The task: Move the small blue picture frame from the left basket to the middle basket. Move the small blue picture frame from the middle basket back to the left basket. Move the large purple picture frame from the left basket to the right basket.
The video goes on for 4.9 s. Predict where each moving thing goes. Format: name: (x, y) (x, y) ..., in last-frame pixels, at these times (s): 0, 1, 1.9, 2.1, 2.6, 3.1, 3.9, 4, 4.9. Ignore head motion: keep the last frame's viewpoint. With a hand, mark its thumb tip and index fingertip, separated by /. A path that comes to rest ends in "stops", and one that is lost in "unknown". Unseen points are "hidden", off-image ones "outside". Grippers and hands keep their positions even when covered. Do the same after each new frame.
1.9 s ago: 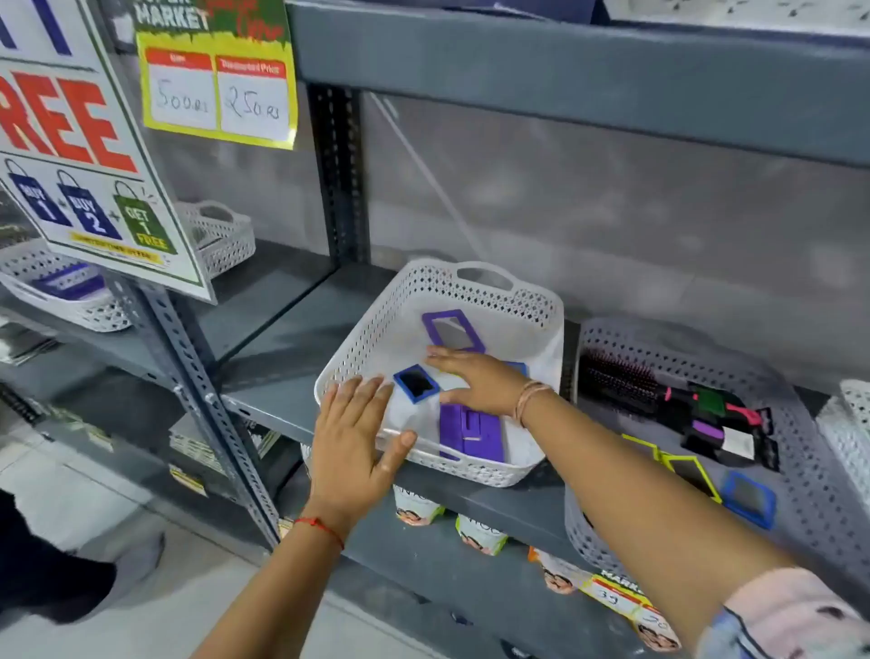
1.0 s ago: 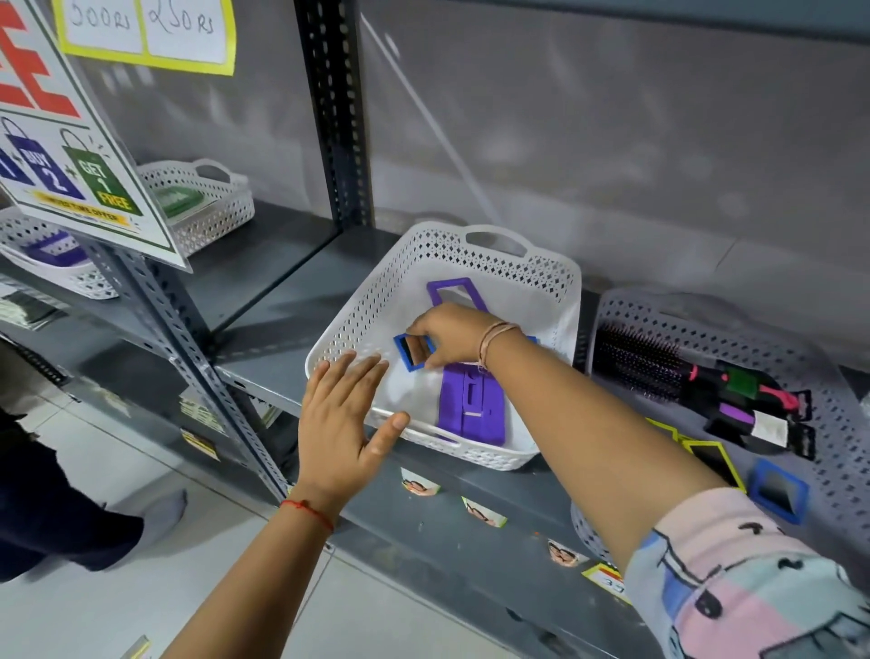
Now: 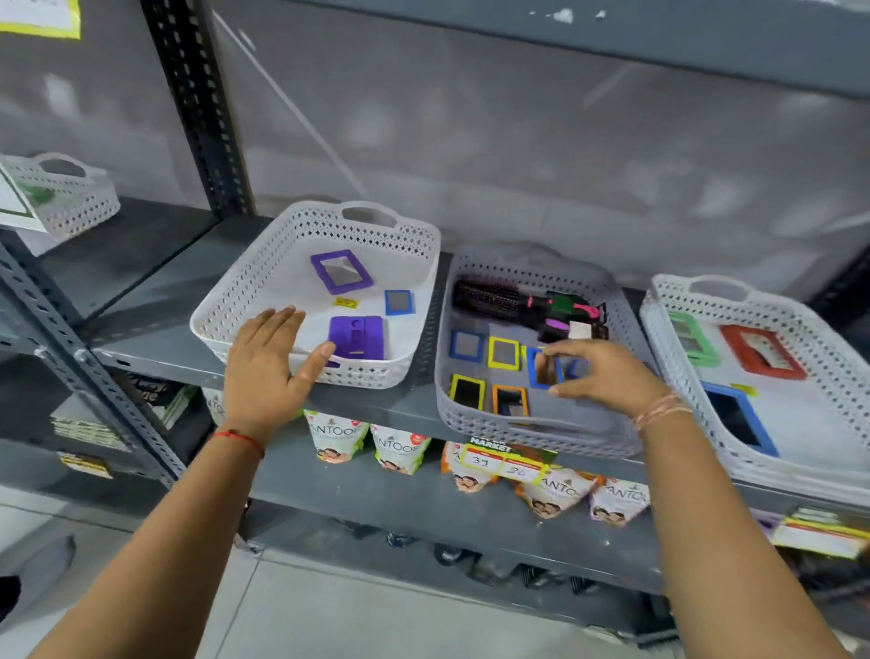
small blue picture frame: (544, 368) (554, 406) hidden hidden hidden (565, 416) stops
small blue picture frame: (398, 302) (398, 302) (394, 303) (394, 304) (422, 263) (571, 371) (600, 417) (601, 417) hidden
left hand: (336, 336)/(302, 322) (329, 338)/(298, 319) (330, 330)/(300, 306) (328, 329)/(294, 295) (343, 338)/(303, 317) (338, 338)/(296, 306) (330, 342)/(295, 308) (331, 342)/(296, 308) (318, 331)/(288, 299)
right hand: (553, 396)/(542, 368) (564, 427)/(561, 395) (402, 315)/(395, 288) (404, 311)/(401, 297) (420, 294)/(418, 239) (576, 403)/(562, 352) (614, 417)/(592, 404) (615, 417)/(593, 403) (355, 354)/(351, 289)

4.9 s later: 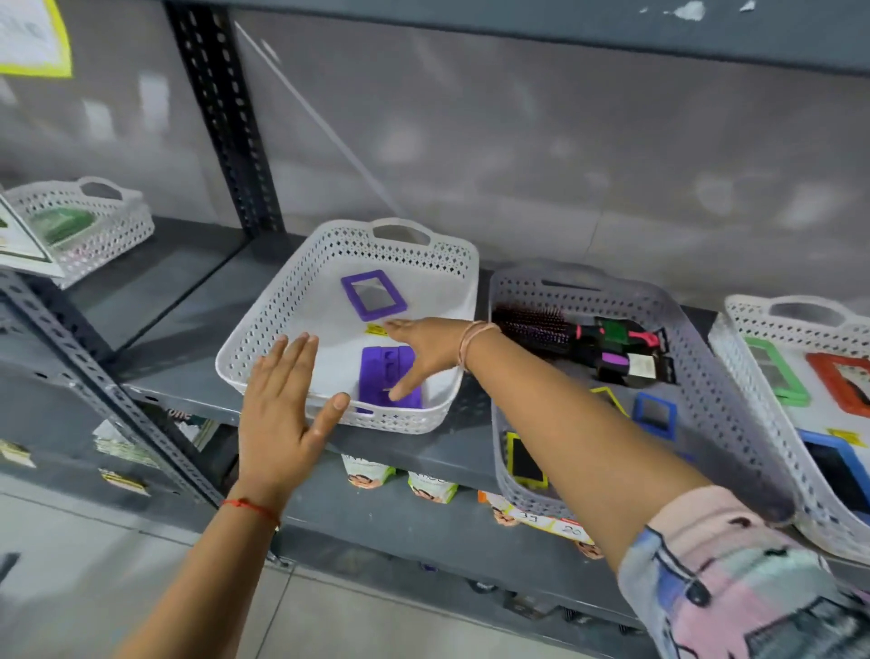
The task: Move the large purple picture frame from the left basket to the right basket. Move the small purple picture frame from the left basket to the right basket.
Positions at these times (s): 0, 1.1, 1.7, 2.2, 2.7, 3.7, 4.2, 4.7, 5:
large purple picture frame: (389, 376) (391, 367) (388, 350) (475, 309) (735, 393) outside outside outside outside
left hand: (350, 382)/(317, 338) (344, 382)/(316, 338) (356, 382)/(321, 335) (484, 429)/(438, 351) (695, 532)/(595, 419) (690, 508)/(588, 424) (689, 508)/(590, 423) (597, 483)/(525, 408) (445, 414)/(395, 360)
right hand: (389, 394)/(384, 318) (423, 402)/(406, 357) (391, 393)/(386, 314) (473, 362)/(485, 253) (721, 447)/(726, 324) outside outside (633, 348)/(634, 279) (506, 333)/(506, 268)

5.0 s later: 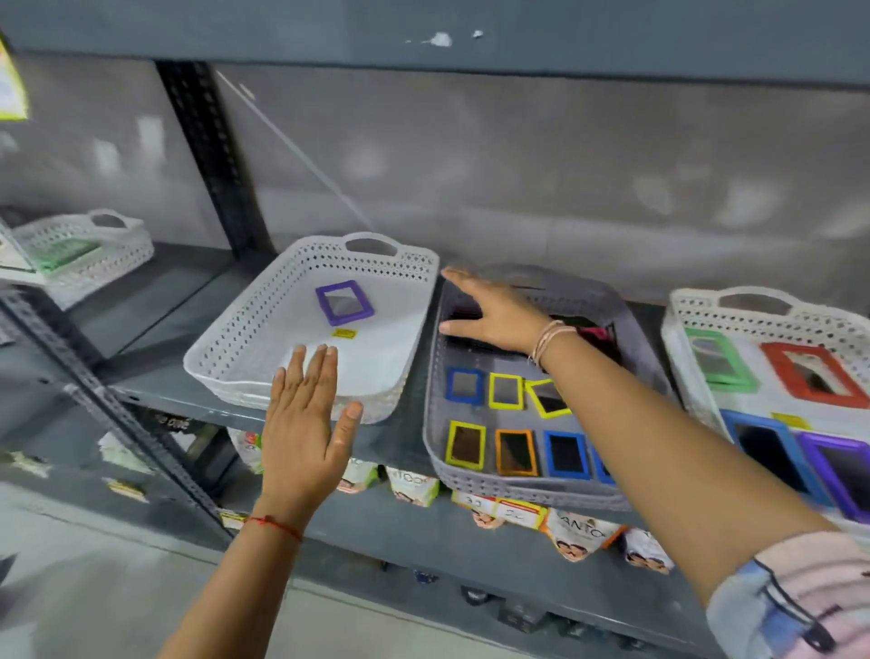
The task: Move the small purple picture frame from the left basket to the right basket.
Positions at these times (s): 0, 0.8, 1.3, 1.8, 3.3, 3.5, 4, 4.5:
small purple picture frame: (344, 302) (352, 319) (362, 326) (360, 332) (706, 366) (809, 411) (849, 476) (846, 470)
left hand: (362, 391)/(333, 350) (328, 371)/(322, 350) (326, 369)/(322, 349) (334, 376)/(333, 354) (622, 508)/(555, 431) (624, 509)/(556, 426) (619, 503)/(558, 428) (617, 496)/(554, 430)
right hand: (443, 326)/(445, 268) (355, 322)/(368, 316) (333, 341)/(363, 304) (368, 357)/(362, 318) (715, 433)/(725, 322) (844, 480)/(816, 360) outside/(829, 431) (855, 476)/(828, 434)

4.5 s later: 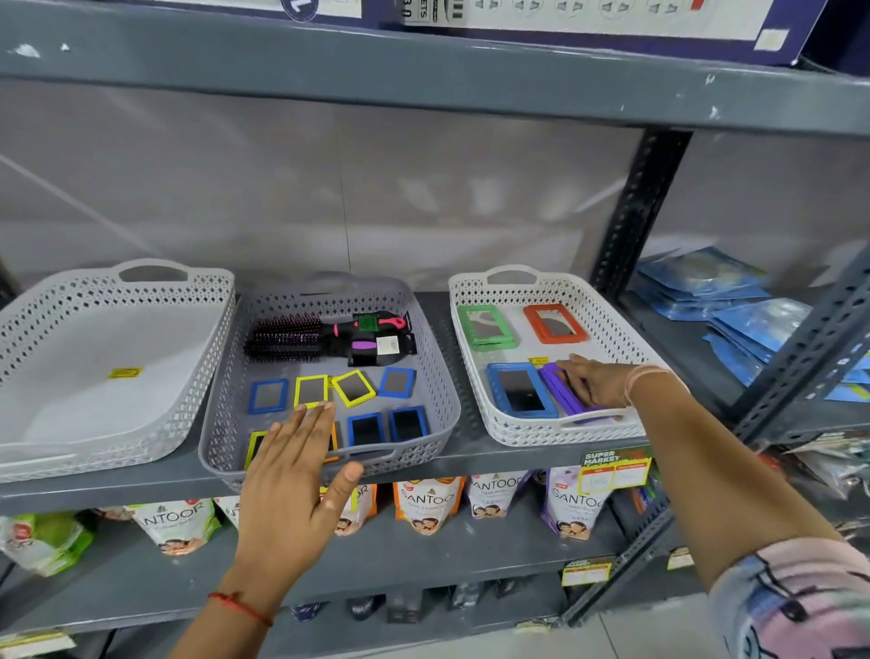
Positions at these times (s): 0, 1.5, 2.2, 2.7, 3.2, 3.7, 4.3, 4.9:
right hand: (576, 390)/(562, 365) (568, 406)/(597, 364) (569, 406)/(590, 349) (569, 406)/(590, 342) (549, 395)/(585, 339) (560, 400)/(592, 353) (533, 358)/(545, 328) (537, 398)/(538, 392)

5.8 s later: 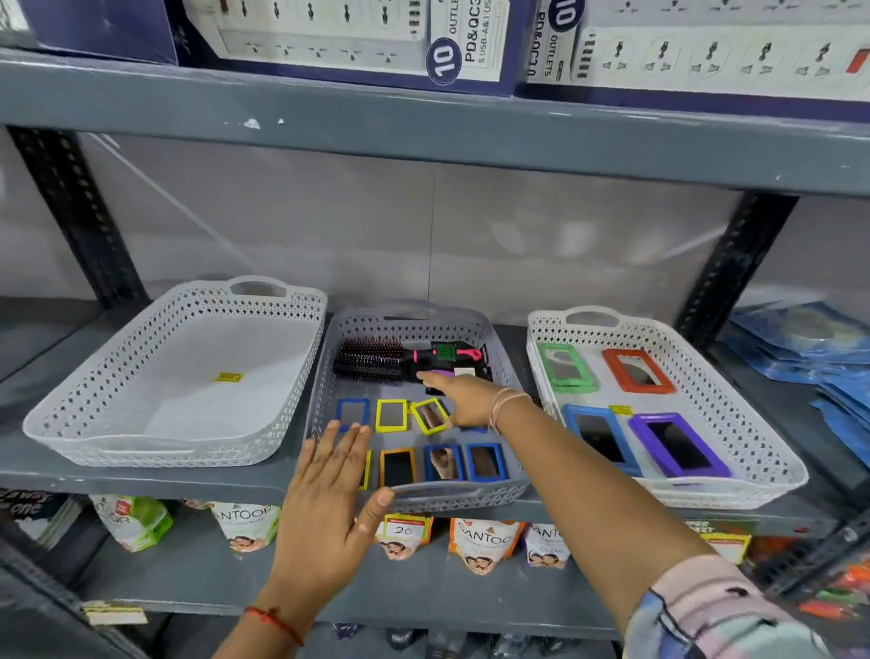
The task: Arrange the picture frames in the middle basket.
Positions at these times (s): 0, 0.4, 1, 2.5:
left hand: (395, 477)/(370, 425) (394, 477)/(371, 425) (394, 473)/(371, 427) (359, 468)/(337, 407)
right hand: (453, 419)/(421, 370) (441, 426)/(424, 388) (472, 418)/(473, 381) (500, 423)/(531, 399)

